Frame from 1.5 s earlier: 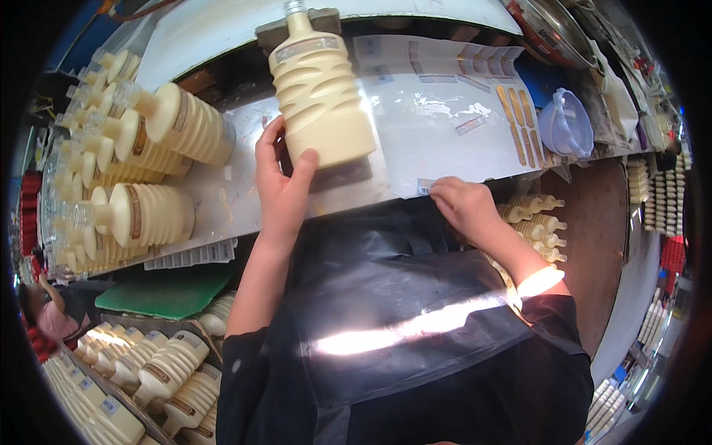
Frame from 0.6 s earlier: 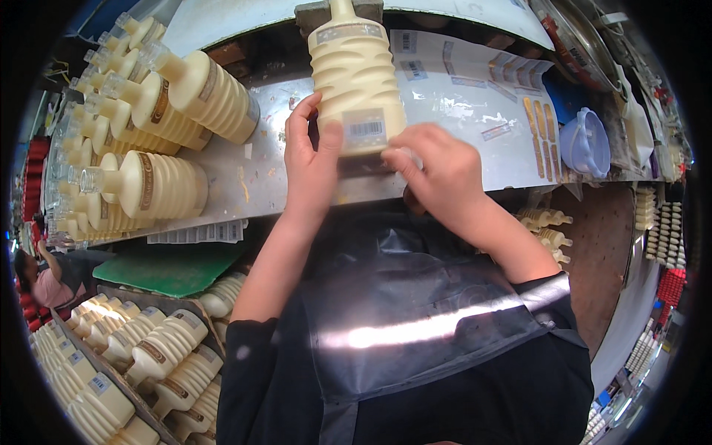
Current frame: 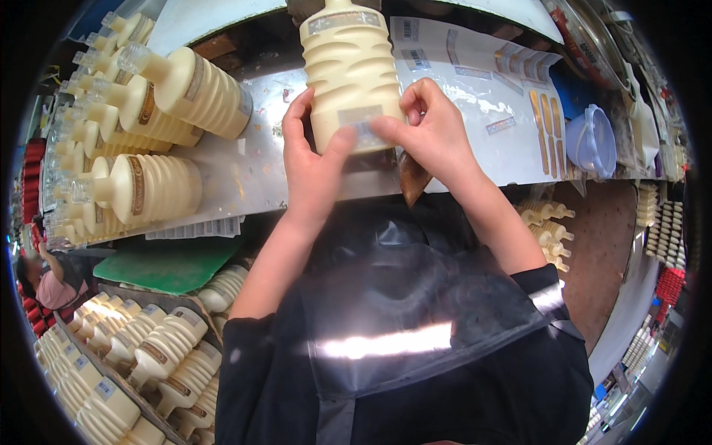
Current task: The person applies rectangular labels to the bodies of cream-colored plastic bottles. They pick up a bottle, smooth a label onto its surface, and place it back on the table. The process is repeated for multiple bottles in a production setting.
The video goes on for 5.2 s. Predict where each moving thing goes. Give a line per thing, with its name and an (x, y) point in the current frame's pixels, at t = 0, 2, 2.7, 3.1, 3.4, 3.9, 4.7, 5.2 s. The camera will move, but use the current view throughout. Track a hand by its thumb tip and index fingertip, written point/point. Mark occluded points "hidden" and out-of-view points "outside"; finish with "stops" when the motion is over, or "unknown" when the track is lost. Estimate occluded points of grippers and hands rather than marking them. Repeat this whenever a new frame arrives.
brown flat scraper: (413, 178) (417, 108) (409, 175) (387, 111) (350, 157) (403, 108) (369, 137) (406, 114)
left hand: (347, 126)/(311, 92) (351, 125)/(309, 89) (353, 125)/(310, 90) (363, 137)/(309, 91) (331, 131)/(308, 94) (351, 118)/(309, 91) (319, 108)/(313, 90) (351, 101)/(301, 65)
right hand: (379, 117)/(407, 111) (418, 68)/(403, 70) (378, 123)/(405, 96) (392, 113)/(387, 85) (379, 156)/(359, 147) (407, 111)/(419, 78) (370, 150)/(369, 130) (407, 106)/(419, 86)

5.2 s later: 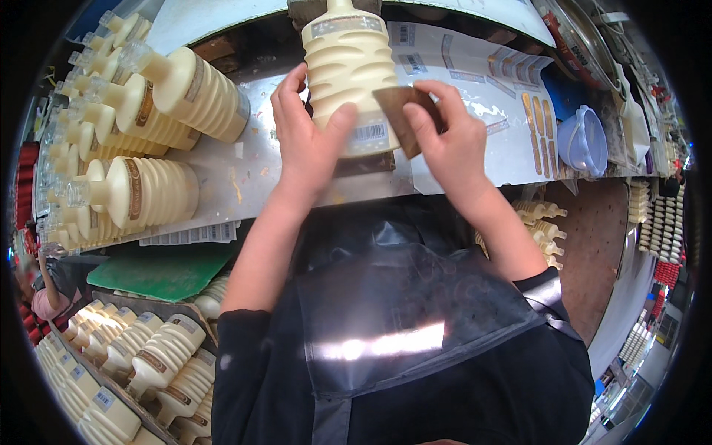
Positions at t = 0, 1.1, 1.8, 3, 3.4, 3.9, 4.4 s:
cream ribbed bottle: (350, 82) (346, 88) (188, 184) (176, 185) stops
barcode label: (367, 131) (380, 132) (237, 184) hidden (226, 178) stops
brown flat scraper: (405, 117) hidden hidden hidden hidden hidden (413, 143)
cream ribbed bottle: hidden hidden hidden (481, 262) (521, 277) (527, 157) (348, 78)
left hand: (351, 104)/(301, 68) (314, 5)/(317, 13) (112, 185)/(123, 200) (359, 2)/outside (459, 84)/(470, 61) (493, 198)/(495, 103) (366, 87)/(315, 55)
right hand: (407, 110)/(418, 90) (368, 184)/(351, 172) (554, 201)/(546, 219) (498, 266)/(500, 271) (544, 283)/(546, 282) (610, 135)/(601, 89) (367, 83)/(373, 67)

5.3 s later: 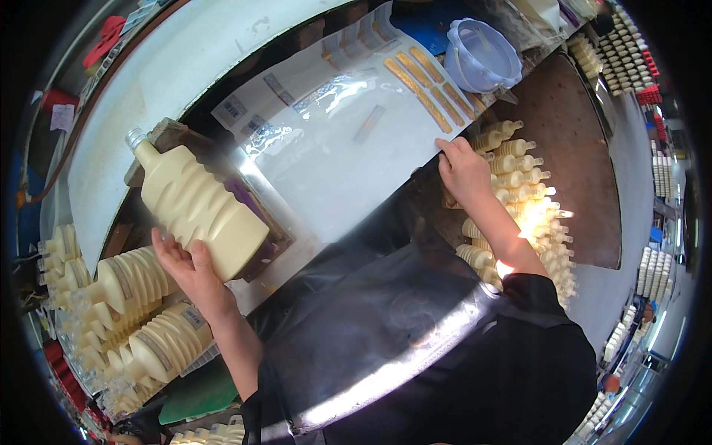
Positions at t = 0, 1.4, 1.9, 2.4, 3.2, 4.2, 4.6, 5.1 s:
brown flat scraper: hidden (308, 230) (267, 232) (246, 182) (241, 187) (248, 183) (245, 184) (250, 149)
cream ribbed bottle: (200, 209) (184, 222) (184, 222) (199, 210) (204, 210) stops
gold strip label: (434, 113) (228, 166) (207, 180) (192, 170) (193, 176) (202, 168) (200, 169) (196, 169)
left hand: (193, 239)/(157, 227) (209, 209)/(200, 210) (183, 202)/(171, 200) (163, 193)/(163, 201) (160, 202)/(161, 203) (166, 175)/(163, 177) (166, 175)/(163, 178) (160, 178)/(163, 177)
right hand: (446, 153)/(441, 135) (242, 192)/(222, 157) (205, 193)/(187, 165) (188, 155)/(203, 156) (186, 157)/(200, 153) (187, 151)/(191, 145) (185, 153)/(190, 148) (190, 113)/(195, 129)

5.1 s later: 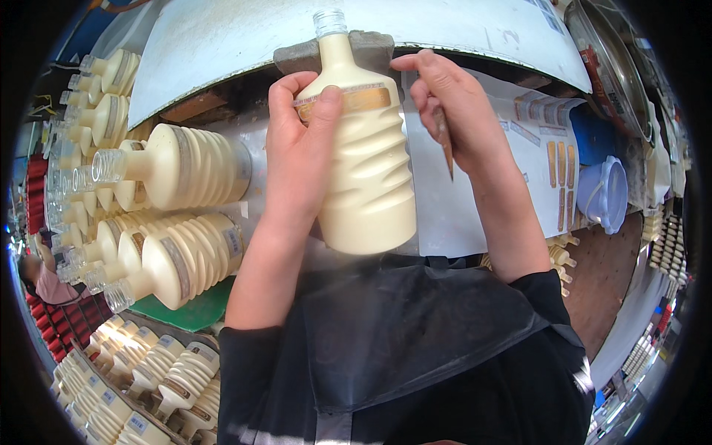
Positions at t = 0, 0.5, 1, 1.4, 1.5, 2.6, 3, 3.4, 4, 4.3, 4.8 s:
brown flat scraper: (444, 139) (415, 165) (415, 166) (434, 119) (423, 87) (420, 164) (423, 164) (436, 153) (428, 168) (424, 169) (419, 167)
left hand: (334, 87)/(317, 82) (341, 86)/(316, 80) (338, 87)/(317, 81) (337, 86)/(317, 81) (337, 86)/(316, 82) (299, 89)/(330, 82) (302, 94)/(337, 83) (264, 95)/(336, 77) (315, 95)/(342, 84) (305, 93)/(338, 83) (317, 92)/(341, 84)
right hand: (417, 54)/(391, 66) (368, 90)/(376, 83) (367, 90)/(376, 81) (420, 45)/(391, 58) (430, 48)/(402, 47) (377, 90)/(373, 82) (383, 89)/(381, 82) (398, 79)/(389, 79) (376, 104)/(394, 83) (366, 101)/(389, 82) (362, 97)/(386, 83)

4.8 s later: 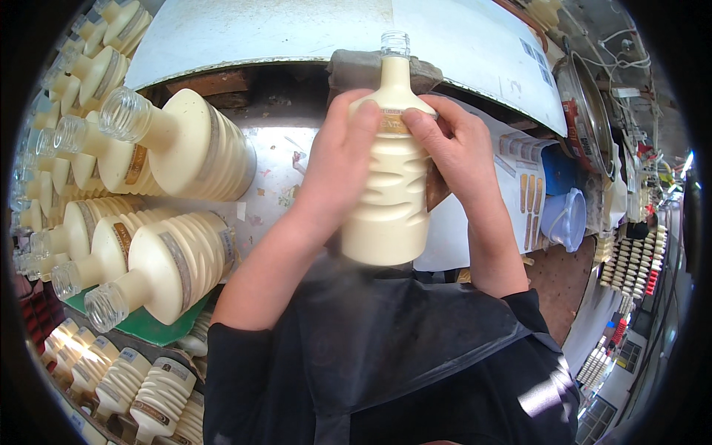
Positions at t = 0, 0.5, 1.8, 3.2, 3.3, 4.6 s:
brown flat scraper: (437, 186) (446, 177) (431, 105) (446, 98) (440, 99) (425, 88)
left hand: (364, 101)/(375, 98) (319, 92)/(374, 90) (353, 102)/(372, 95) (382, 156)/(362, 123) (387, 162)/(363, 123) (385, 145)/(350, 102)
right hand: (405, 116)/(413, 107) (419, 106)/(410, 104) (442, 128)/(446, 105) (450, 89)/(459, 68) (447, 88)/(454, 66) (429, 76)/(438, 49)

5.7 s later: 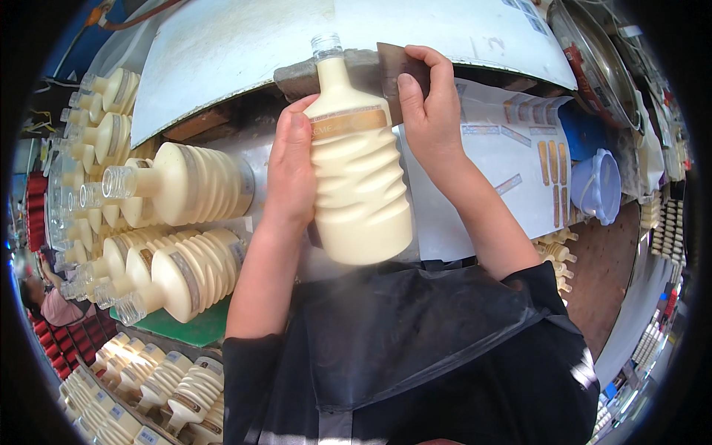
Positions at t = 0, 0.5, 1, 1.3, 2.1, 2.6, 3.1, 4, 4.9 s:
brown flat scraper: (400, 80) (352, 83) (313, 69) (394, 81) (409, 178) (409, 175) (407, 173) (412, 150) (396, 151)
cream ribbed bottle: (355, 172) (358, 175) (353, 182) (354, 172) (355, 174) (355, 173) (355, 175) (356, 167) (344, 162)
gold strip label: (348, 122) (337, 123) (319, 126) (341, 118) (347, 122) (344, 120) (346, 113) (343, 111) (327, 107)
left hand: (294, 111)/(323, 98) (368, 162)/(332, 115) (353, 160)/(301, 109) (353, 177)/(295, 115) (338, 111)/(311, 96) (329, 107)/(311, 93) (334, 101)/(315, 90) (290, 101)/(326, 93) (280, 105)/(319, 102)
right hand: (402, 76)/(408, 50) (357, 72)/(356, 44) (334, 85)/(331, 64) (404, 77)/(411, 50) (363, 109)/(346, 103) (355, 109)/(342, 97) (359, 108)/(357, 95) (377, 91)/(358, 91) (364, 89)/(345, 88)

